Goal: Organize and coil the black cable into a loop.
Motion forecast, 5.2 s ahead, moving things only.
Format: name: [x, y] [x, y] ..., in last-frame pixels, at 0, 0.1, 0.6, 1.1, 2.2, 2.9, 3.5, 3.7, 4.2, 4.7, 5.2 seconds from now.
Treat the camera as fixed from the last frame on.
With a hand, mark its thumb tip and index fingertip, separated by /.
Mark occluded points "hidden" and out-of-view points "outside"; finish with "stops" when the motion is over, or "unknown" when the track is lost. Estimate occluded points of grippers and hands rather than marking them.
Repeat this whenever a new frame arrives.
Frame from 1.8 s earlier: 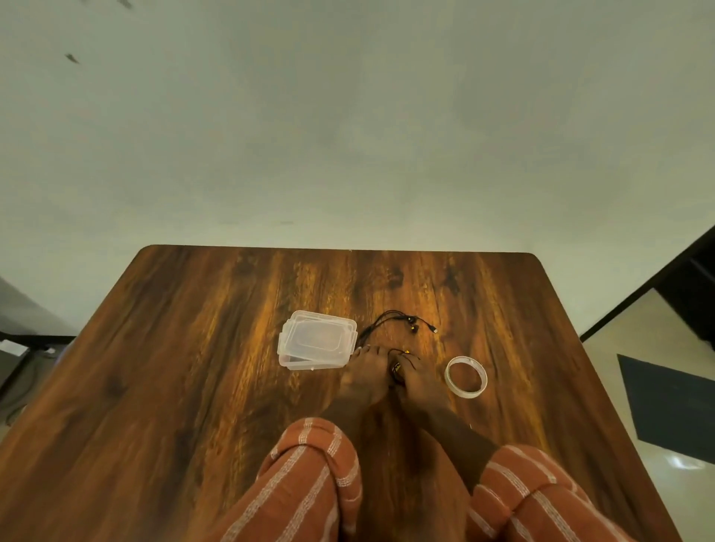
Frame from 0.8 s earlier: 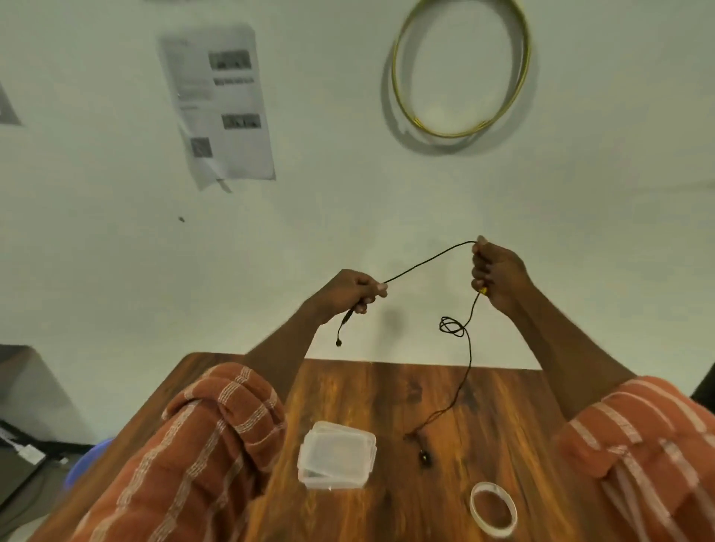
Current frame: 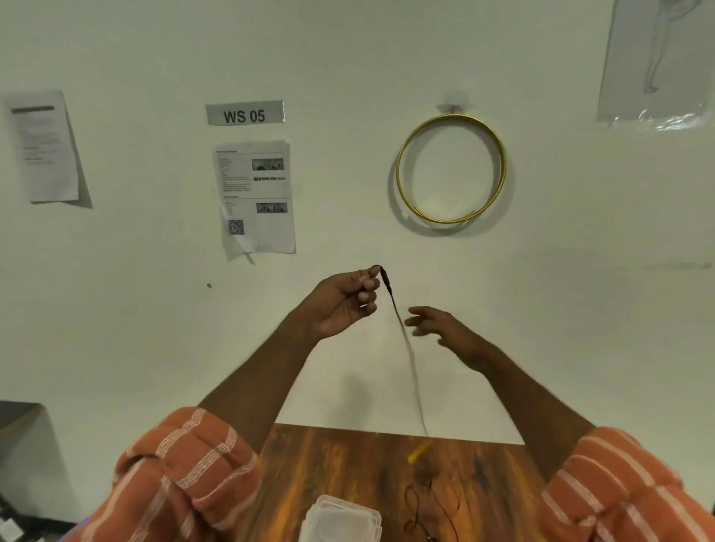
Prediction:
black earphone cable with yellow tag: [420, 408] [386, 400] [438, 397] [464, 362] [450, 327] [401, 319] [409, 302] [377, 311] [413, 294] [356, 314] [389, 320]
left hand: [369, 285]/[378, 276] [374, 276]/[376, 267] [407, 244]/[415, 248] [390, 279]/[396, 295] [393, 298]/[420, 314] [355, 259]/[366, 270] [358, 236]/[388, 237] [350, 213]/[372, 220] [401, 307]/[423, 326] [344, 231]/[355, 234] [376, 305]/[412, 314]
right hand: [416, 331]/[407, 317] [407, 313]/[391, 309] [415, 291]/[403, 303] [447, 277]/[435, 290] [425, 266]/[417, 274] [412, 327]/[402, 335] [425, 321]/[413, 329] [403, 355]/[390, 361] [434, 264]/[425, 278] [400, 369]/[384, 373] [431, 304]/[423, 320]

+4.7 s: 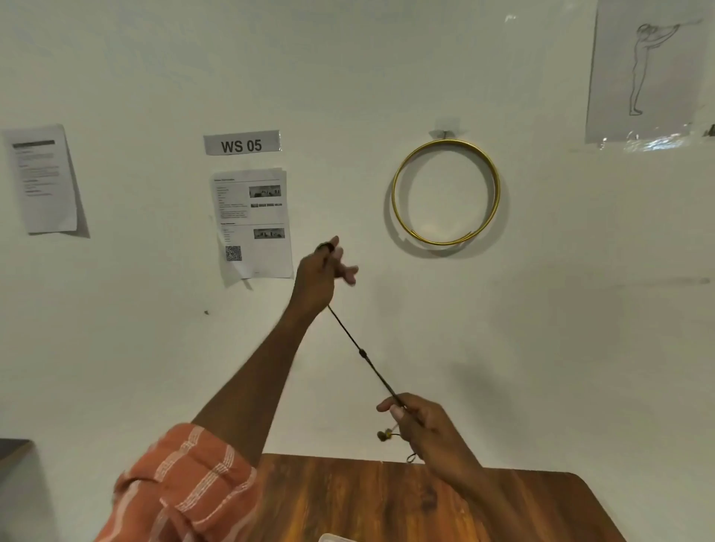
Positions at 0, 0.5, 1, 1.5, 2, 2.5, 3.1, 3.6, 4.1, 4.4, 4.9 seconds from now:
black earphone cable with yellow tag: [355, 344] [394, 353] [364, 381] [359, 353] [379, 393] [386, 428] outside outside outside outside outside
left hand: [340, 260]/[352, 262] [375, 336]/[411, 345] [357, 349]/[363, 357] [347, 320]/[376, 323] [383, 372]/[402, 403] [378, 388]/[380, 414] [396, 521]/[403, 527] outside outside outside outside
right hand: [401, 401]/[386, 407] [431, 332]/[423, 348] [402, 390]/[387, 396] [380, 390]/[369, 402] [391, 367]/[387, 376] [386, 384]/[372, 416] [410, 537]/[405, 541] outside outside outside outside

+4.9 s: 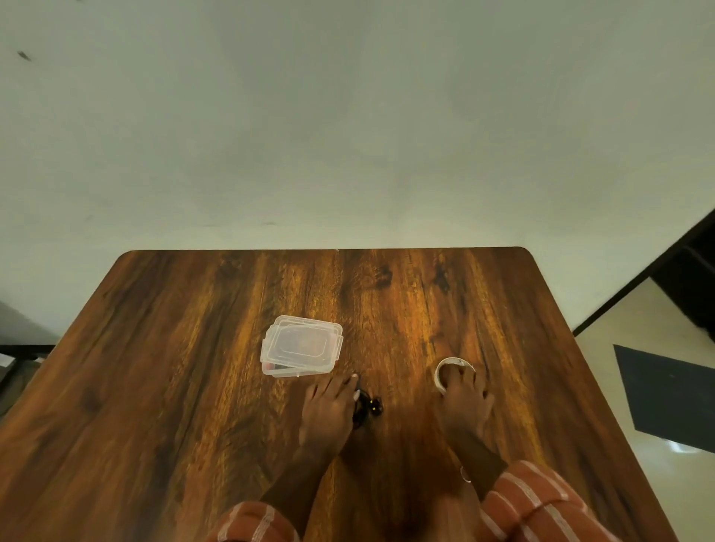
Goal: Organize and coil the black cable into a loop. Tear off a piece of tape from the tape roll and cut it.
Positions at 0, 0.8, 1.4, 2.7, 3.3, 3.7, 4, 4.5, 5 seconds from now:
white tape roll: [454, 375] [354, 255] [329, 228] [346, 249] [366, 259] [388, 293] [389, 313] [389, 305] [368, 322]
left hand: [353, 402]/[353, 381] [365, 260]/[311, 198] [335, 240]/[312, 184] [308, 238]/[320, 233] [318, 250]/[345, 222] [362, 254]/[371, 252] [360, 244]/[370, 243] [368, 263]/[374, 261] [344, 269]/[350, 268]
right hand: [438, 391]/[451, 372] [370, 289]/[360, 275] [340, 245]/[341, 226] [332, 270]/[326, 244] [389, 237]/[368, 233] [385, 235]/[377, 251] [381, 260]/[363, 276] [386, 256]/[386, 282] [405, 301]/[391, 318]

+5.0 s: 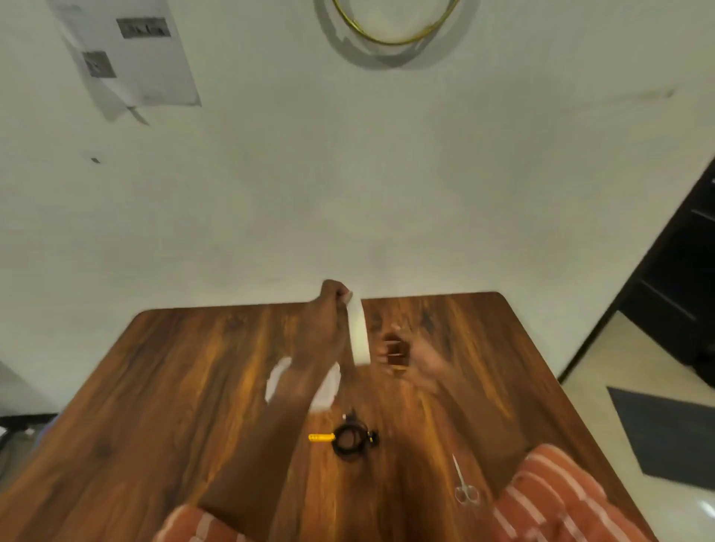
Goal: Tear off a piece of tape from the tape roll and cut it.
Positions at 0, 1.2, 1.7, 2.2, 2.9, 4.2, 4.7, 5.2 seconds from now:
white tape roll: [359, 339] [350, 350] [340, 346] [330, 333] [336, 331] [346, 336] [345, 353] [338, 366]
small silver scissors: [463, 484] [433, 453] [380, 332] [345, 310] [339, 299] [348, 314] [402, 398] [436, 443]
left hand: [338, 298]/[343, 297] [337, 315]/[335, 314] [326, 306]/[323, 307] [312, 293]/[308, 298] [327, 293]/[320, 292] [336, 289]/[329, 287] [337, 304]/[334, 304] [332, 318]/[333, 319]
right hand: [389, 329]/[379, 344] [465, 515]/[457, 511] [379, 338]/[370, 327] [355, 334]/[349, 307] [354, 315]/[339, 297] [363, 334]/[343, 271] [426, 401]/[435, 393] [379, 352]/[384, 365]

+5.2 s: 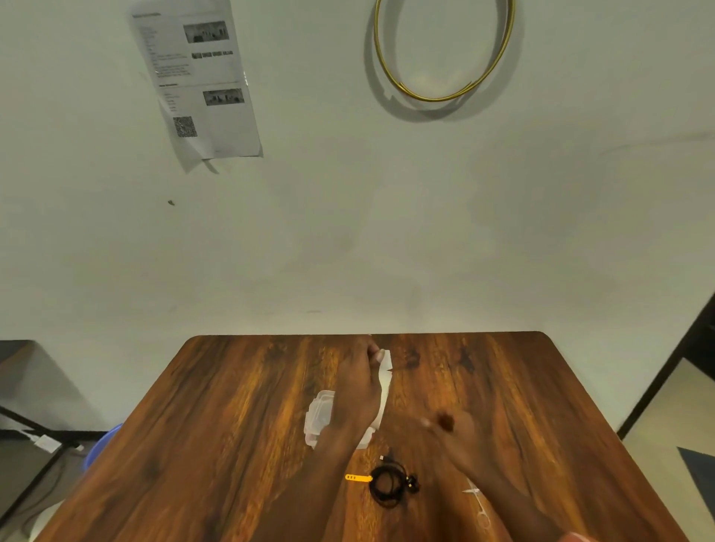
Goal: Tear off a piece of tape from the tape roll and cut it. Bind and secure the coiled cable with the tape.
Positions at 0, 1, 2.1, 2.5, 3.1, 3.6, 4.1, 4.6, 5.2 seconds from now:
black earphone cable with yellow tag: [389, 482] [389, 482] [389, 482] [389, 482] [393, 477] [397, 464] [398, 432] [391, 416] [400, 416]
white tape roll: [380, 402] [402, 391] [478, 493] stops
piece of white tape: hidden [395, 345] [392, 413] [400, 426] [458, 478] [450, 492] [418, 438] [395, 425] [395, 412]
left hand: [378, 353]/[379, 354] [402, 345]/[378, 317] [394, 417]/[395, 413] [399, 428]/[405, 421] [370, 522]/[383, 500] [397, 469]/[399, 471] [392, 422]/[408, 431] [382, 406]/[395, 401] [391, 408]/[399, 403]
right hand: [422, 390]/[427, 404] [401, 364]/[401, 363] [413, 409]/[402, 426] [408, 430]/[404, 429] [461, 482]/[462, 484] [453, 497]/[449, 498] [420, 441]/[423, 441] [401, 429]/[402, 428] [395, 414]/[393, 415]

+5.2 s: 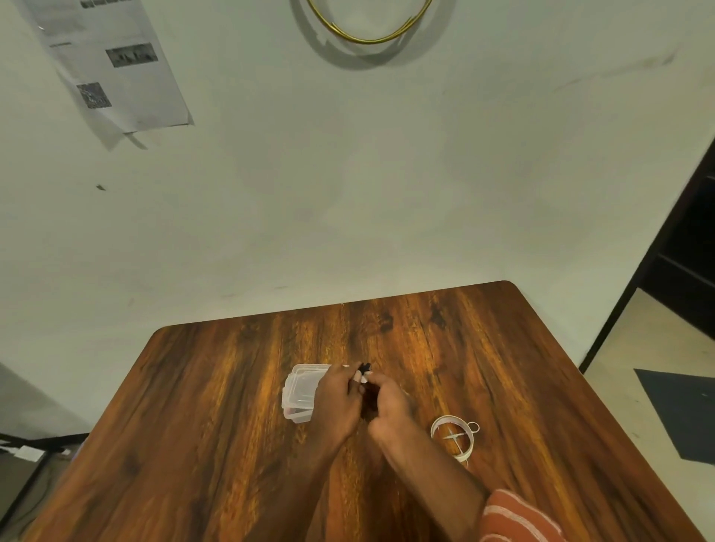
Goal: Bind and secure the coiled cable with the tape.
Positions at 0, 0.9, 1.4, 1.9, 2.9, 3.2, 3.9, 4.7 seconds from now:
black earphone cable with yellow tag: [365, 381] [353, 363] [356, 363] [358, 369] [357, 372] [352, 368] [349, 367] [327, 371]
piece of white tape: [361, 378] [356, 353] [359, 356] [365, 354] [357, 346] [353, 345] [349, 344] hidden
left hand: [357, 374]/[366, 368] [356, 359]/[351, 333] [351, 357]/[353, 335] [351, 358]/[367, 340] [351, 354]/[369, 354] [351, 347]/[341, 325] [341, 344]/[351, 335] [305, 352]/[319, 350]
right hand: [361, 380]/[360, 380] [370, 357]/[352, 351] [369, 362]/[359, 357] [362, 363]/[366, 356] [362, 344]/[354, 338] [362, 344]/[357, 343] [349, 340]/[340, 356] [328, 361]/[321, 366]

